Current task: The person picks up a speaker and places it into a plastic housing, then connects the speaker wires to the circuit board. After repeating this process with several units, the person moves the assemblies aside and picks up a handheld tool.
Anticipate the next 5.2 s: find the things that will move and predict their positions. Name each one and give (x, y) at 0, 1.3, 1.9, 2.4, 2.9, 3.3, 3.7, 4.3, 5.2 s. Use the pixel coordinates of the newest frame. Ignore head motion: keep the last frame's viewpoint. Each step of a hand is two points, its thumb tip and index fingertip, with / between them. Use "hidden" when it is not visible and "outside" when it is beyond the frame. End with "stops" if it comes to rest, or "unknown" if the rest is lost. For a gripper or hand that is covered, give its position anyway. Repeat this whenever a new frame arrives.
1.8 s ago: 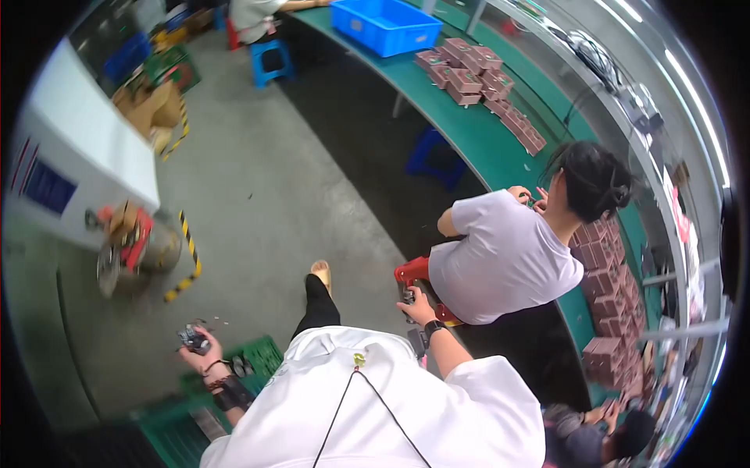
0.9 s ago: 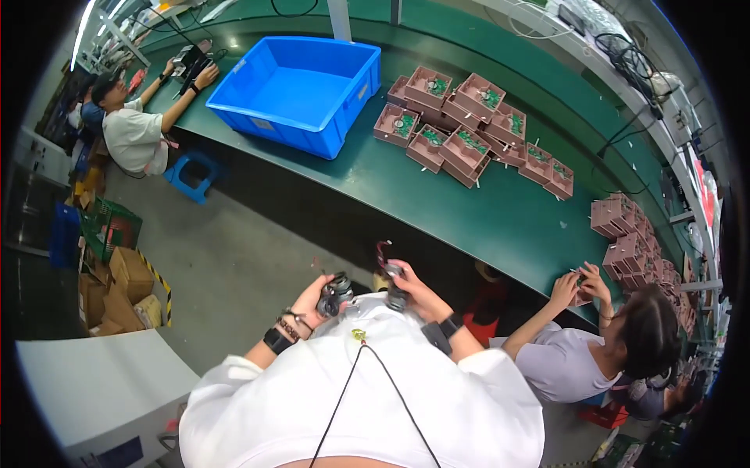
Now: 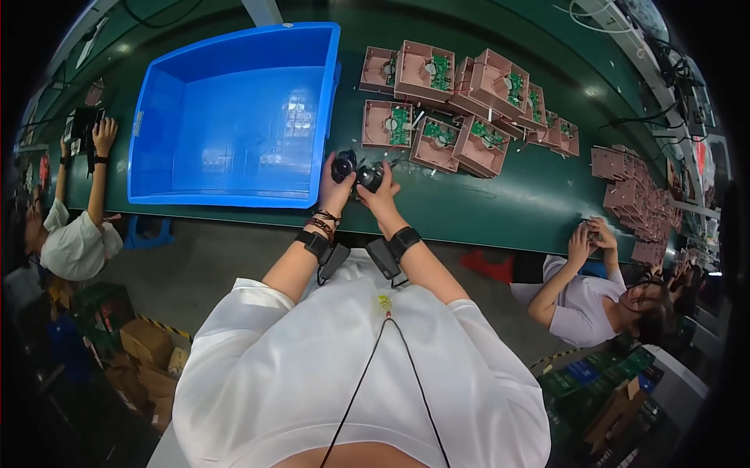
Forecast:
round black speaker: hidden (453, 201) (483, 231) (502, 239) (519, 229) (512, 216) (506, 224) (490, 226) (474, 208)
pink housing with circuit board: (480, 144) (480, 144) (474, 144) (469, 224) (474, 209) (498, 214) (498, 214) (498, 214) (482, 212)
left hand: (351, 172)/(334, 153) (377, 180)/(380, 156) (449, 143)/(443, 138) (458, 208)/(457, 202) (461, 193)/(452, 188) (502, 215)/(502, 206) (506, 215)/(507, 211) (491, 195)/(487, 192) (459, 226)/(450, 204)
right hand: (358, 183)/(384, 163) (446, 203)/(457, 195) (489, 223)/(472, 225) (518, 247)/(488, 223) (510, 235)/(521, 215) (506, 224)/(521, 206) (498, 234)/(507, 215) (483, 237)/(493, 219) (473, 219)/(479, 197)

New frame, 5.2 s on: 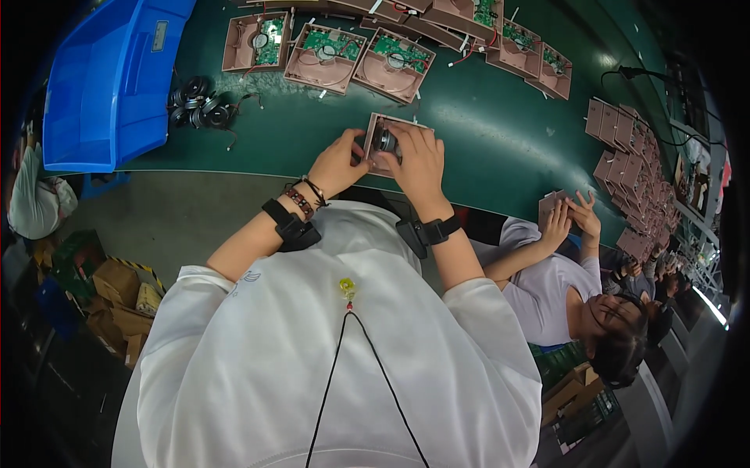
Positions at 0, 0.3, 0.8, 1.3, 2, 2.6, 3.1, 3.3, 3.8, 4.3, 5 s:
left hand: (368, 163)/(359, 133) (368, 166)/(362, 138) (368, 167)/(363, 140) (377, 139)/(367, 124) (375, 127)/(369, 108) (395, 118)/(391, 113) (399, 131)/(395, 125) (397, 132)/(392, 126) (396, 141)/(393, 131) (394, 138)/(395, 113) (374, 152)/(365, 122)
right hand: (384, 156)/(390, 127) (384, 153)/(392, 126) (383, 153)/(390, 126) (384, 150)/(390, 130) (390, 145)/(406, 126) (396, 132)/(403, 125) (408, 133)/(413, 131) (406, 135)/(411, 133) (407, 144)/(409, 138) (413, 138)/(418, 136) (407, 136)/(416, 133)

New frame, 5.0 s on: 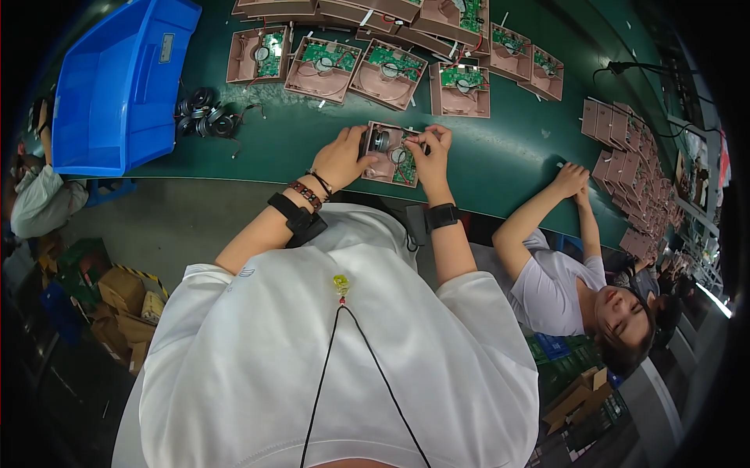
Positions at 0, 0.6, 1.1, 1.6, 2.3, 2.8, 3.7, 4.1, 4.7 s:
left hand: (373, 159)/(363, 130) (374, 159)/(363, 131) (375, 159)/(364, 131) (372, 159)/(363, 130) (396, 138)/(406, 127) (375, 146)/(372, 126) (372, 153)/(365, 131) (373, 155)/(363, 137) (378, 142)/(377, 124)

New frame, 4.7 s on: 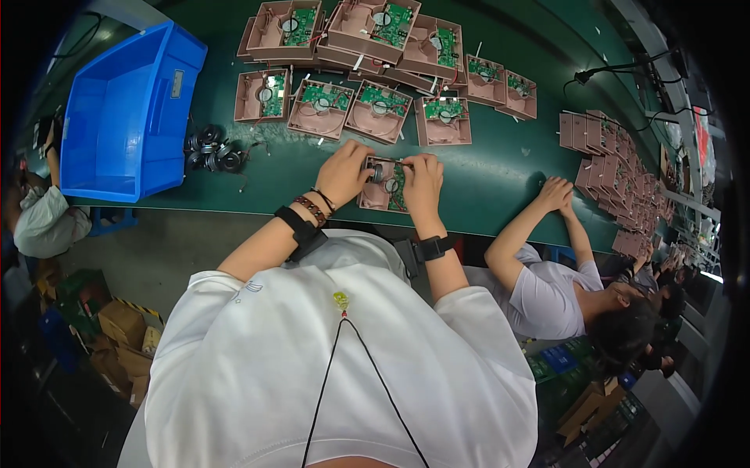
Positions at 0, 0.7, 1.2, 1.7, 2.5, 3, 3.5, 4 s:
round black speaker: (375, 171) (419, 177) (445, 181) (470, 157) hidden hidden hidden hidden
pink housing with circuit board: (384, 186) (392, 185) (448, 180) (541, 213) stops
pink housing with circuit board: hidden (452, 1) (452, 1) (452, 1) (497, 15) (415, 168) (356, 169) (346, 166)
left hand: (371, 172)/(370, 155) (381, 162)/(381, 160) (335, 174)/(338, 157) (333, 165)/(334, 150) (305, 164)/(304, 155) (239, 159)/(234, 144) (236, 170)/(239, 152) (256, 162)/(251, 139)
right hand: (400, 171)/(404, 165) (396, 169)/(397, 163) (459, 189)/(470, 174) (483, 152)/(500, 140) (510, 31)/(508, 38) (447, 186)/(453, 189) (361, 198)/(369, 202) (323, 213)/(329, 200)

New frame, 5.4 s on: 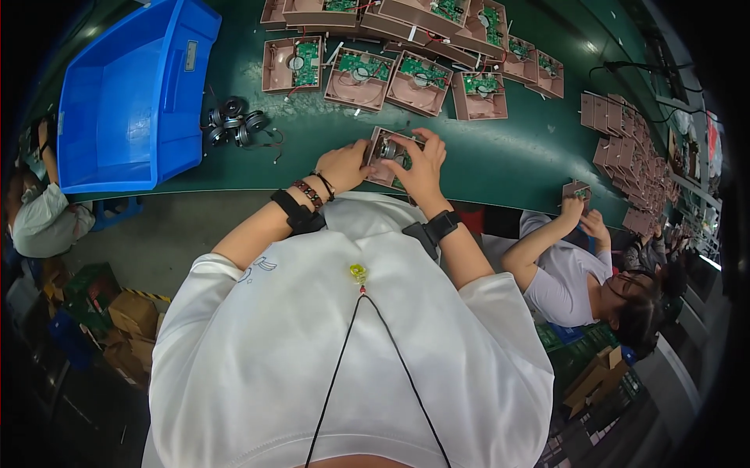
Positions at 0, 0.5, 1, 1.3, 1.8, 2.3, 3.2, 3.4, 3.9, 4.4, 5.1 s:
left hand: (373, 170)/(364, 147) (370, 171)/(363, 148) (370, 171)/(364, 148) (370, 171)/(365, 149) (370, 171)/(364, 150) (379, 149)/(370, 132) (377, 145)/(370, 126) (377, 142)/(372, 119) (413, 148)/(411, 137) (412, 146)/(409, 140) (381, 147)/(381, 124)
right hand: (386, 164)/(398, 140) (384, 159)/(395, 139) (383, 156)/(395, 139) (383, 158)/(395, 143) (384, 159)/(394, 142) (385, 157)/(393, 139) (397, 153)/(401, 147) (416, 136)/(415, 136) (422, 139)/(420, 136) (425, 147)/(427, 139) (409, 151)/(412, 148)

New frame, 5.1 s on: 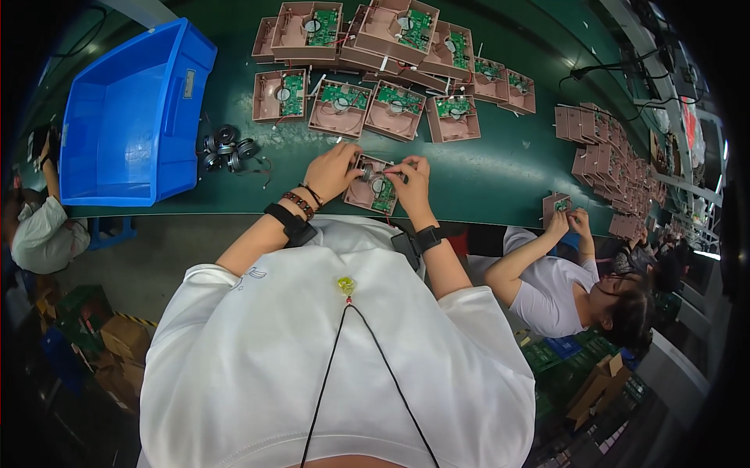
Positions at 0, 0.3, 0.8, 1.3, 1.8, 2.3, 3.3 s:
pink housing with circuit board: (373, 185) (374, 185) (371, 183) (373, 186) (374, 186) (370, 185) (533, 154)
left hand: (361, 171)/(360, 150) (356, 182)/(352, 153) (357, 188)/(351, 160) (370, 176)/(370, 163) (373, 170)/(372, 165) (364, 164)/(365, 160) (228, 157)/(219, 150)
right hand: (388, 175)/(390, 172) (386, 174)/(389, 171) (388, 174)/(390, 172) (383, 176)/(388, 173) (385, 171)/(390, 171) (377, 180)/(382, 163) (463, 162)/(466, 139)

